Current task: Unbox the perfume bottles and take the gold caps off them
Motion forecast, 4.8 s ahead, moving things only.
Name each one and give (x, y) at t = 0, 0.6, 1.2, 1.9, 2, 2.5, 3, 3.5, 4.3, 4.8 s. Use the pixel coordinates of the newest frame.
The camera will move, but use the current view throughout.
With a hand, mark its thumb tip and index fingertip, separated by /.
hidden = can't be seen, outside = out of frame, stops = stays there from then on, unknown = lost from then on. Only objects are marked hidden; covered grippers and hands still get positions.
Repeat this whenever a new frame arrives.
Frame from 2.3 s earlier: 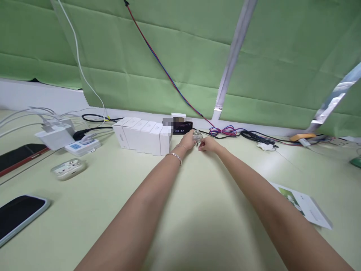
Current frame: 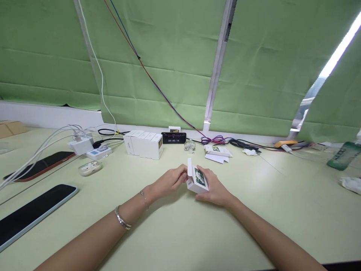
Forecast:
white perfume box with green picture: (198, 178) (199, 179) (191, 189) (223, 161) (216, 161) (236, 156) (239, 175) (239, 175) (239, 173) (237, 185)
white cardboard insert: hidden hidden hidden (181, 196) (181, 196) (183, 193) (177, 190) (187, 193) (214, 193) (214, 193)
round perfume bottle with green label: hidden hidden hidden hidden hidden hidden hidden (172, 187) (158, 182) (158, 182)
left hand: (186, 174)/(189, 177) (184, 180)/(191, 180) (179, 185)/(182, 183) (194, 173)/(191, 161) (207, 183)/(205, 165) (171, 185)/(187, 178) (162, 190)/(169, 183) (159, 188)/(160, 188) (219, 207)/(217, 187) (178, 188)/(184, 187)
right hand: (195, 198)/(197, 166) (197, 202)/(197, 168) (200, 210)/(192, 175) (232, 153)/(219, 152) (221, 152)/(209, 153) (242, 166)/(236, 158) (206, 192)/(203, 171) (197, 205)/(189, 184) (242, 176)/(239, 166) (234, 199)/(229, 192)

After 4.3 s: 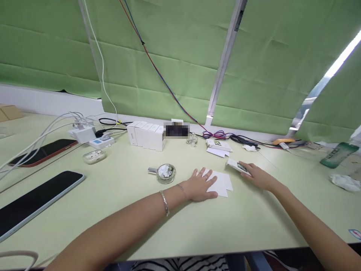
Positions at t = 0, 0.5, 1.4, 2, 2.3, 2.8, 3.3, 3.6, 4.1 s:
white perfume box with green picture: (239, 167) (238, 177) (251, 174) (243, 171) (257, 162) (236, 173) (249, 169) (243, 167) (226, 180)
round perfume bottle with green label: (165, 173) (165, 173) (184, 170) (185, 170) (184, 170) (183, 170) (190, 167) stops
left hand: (220, 197)/(218, 179) (182, 178)/(188, 178) (188, 163)/(184, 162) (187, 163)/(181, 165) (187, 163)/(181, 165) (185, 165)/(181, 168) (194, 165)/(189, 166) stops
right hand: (242, 170)/(239, 160) (234, 190)/(229, 184) (254, 183)/(252, 164) (247, 179)/(243, 169) (267, 169)/(261, 163) (239, 182)/(234, 180) (227, 171)/(226, 159) (251, 174)/(248, 169) (239, 189)/(226, 181)

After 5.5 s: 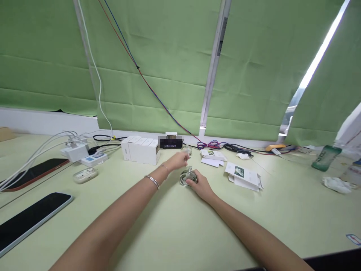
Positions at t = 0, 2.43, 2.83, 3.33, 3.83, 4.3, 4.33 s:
white perfume box with green picture: (243, 175) (243, 175) (243, 175) (243, 175) (225, 182) (216, 166) (216, 166)
white cardboard insert: (241, 183) (241, 183) (241, 183) (231, 178) (223, 174) (217, 171) (217, 171)
round perfume bottle with green label: (188, 178) (187, 161) stops
white perfume box with orange picture: (153, 151) (157, 156) (189, 183) (196, 206) stops
left hand: (186, 163)/(190, 160) (160, 157)/(164, 147) (186, 196)/(188, 173) (176, 180)/(176, 186) (170, 200)/(170, 205) (166, 206)/(172, 207) (165, 206)/(171, 209)
right hand: (188, 180)/(189, 177) (185, 173)/(182, 162) (185, 202)/(187, 168) (224, 176)/(227, 164) (225, 189)/(222, 180) (214, 173)/(213, 165) (213, 174)/(212, 165)

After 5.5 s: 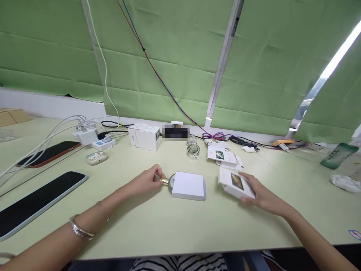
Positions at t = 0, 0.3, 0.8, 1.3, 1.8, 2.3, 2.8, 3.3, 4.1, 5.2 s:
white perfume box with orange picture: (236, 184) (225, 163) (222, 163) (239, 188) (241, 179) (241, 179) (250, 182) (234, 187) (254, 185) (254, 185)
white cardboard insert: (189, 185) (189, 185) (189, 185) (189, 185) (186, 187) (202, 195) (229, 195) (240, 198) (263, 204) (263, 204)
round perfume bottle with orange label: (172, 182) (173, 182) (174, 182) (171, 184) (172, 185) (163, 182) (154, 180) (154, 180) (178, 180) (190, 177)
gold cap: (164, 181) (164, 182) (164, 182) (165, 183) (166, 184) (138, 181) (138, 181) (138, 181) (169, 174) (205, 176)
left hand: (162, 183)/(163, 179) (200, 181)/(197, 167) (194, 188)/(207, 186) (174, 193)/(177, 177) (166, 189)/(176, 181) (161, 182)/(173, 174) (229, 205)/(226, 190) unknown
right hand: (241, 194)/(239, 171) (235, 159)/(218, 157) (223, 168)/(217, 164) (248, 203)/(242, 187) (192, 204)/(187, 180) (232, 196)/(229, 172) (269, 201)/(256, 189) (249, 205)/(239, 194) (215, 184)/(209, 177) (208, 172)/(206, 169)

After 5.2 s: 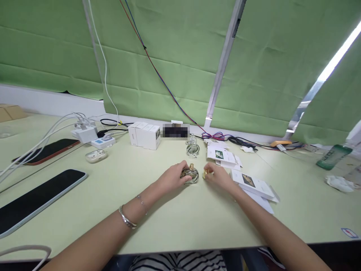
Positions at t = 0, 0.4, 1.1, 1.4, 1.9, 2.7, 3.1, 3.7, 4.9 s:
white perfume box with orange picture: (253, 184) (253, 184) (253, 184) (253, 184) (248, 182) (227, 161) stops
white cardboard insert: (261, 202) (261, 202) (261, 202) (261, 202) (247, 199) (226, 172) (228, 170) (232, 174) (232, 174)
round perfume bottle with orange label: (190, 175) (189, 174) (188, 174) (193, 161) stops
gold cap: (205, 175) (205, 175) (205, 175) (195, 171) stops
white perfume box with white flower picture: (155, 138) (155, 138) (155, 138) (155, 138) (155, 138) (158, 141) (160, 149) (192, 215) (199, 204)
left hand: (190, 177)/(188, 173) (189, 175)/(187, 172) (188, 174)/(185, 170) (191, 161)/(190, 158) (169, 143)/(165, 136) (161, 135)/(160, 132) (161, 145)/(160, 135) (178, 203)/(201, 206) (188, 204)/(185, 204)
right hand: (208, 171)/(206, 168) (189, 163)/(189, 164) (209, 180)/(208, 180) (198, 175)/(198, 175) (246, 190)/(246, 174) (234, 173)/(231, 161) (232, 178)/(228, 163) unknown

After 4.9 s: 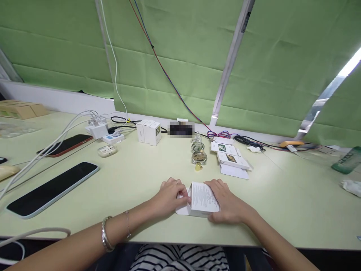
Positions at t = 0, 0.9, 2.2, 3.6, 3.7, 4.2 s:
white perfume box with white flower picture: (202, 199) (202, 196) (198, 188) (222, 159) (226, 163) (244, 186)
left hand: (191, 199)/(188, 199) (191, 198)/(193, 187) (190, 189)/(191, 181) (221, 175)/(217, 170) (220, 178)/(215, 170) (234, 226)/(225, 189)
right hand: (212, 218)/(204, 189) (210, 215)/(203, 187) (208, 204)/(206, 176) (233, 171)/(219, 161) (231, 172)/(223, 162) (250, 181)/(242, 178)

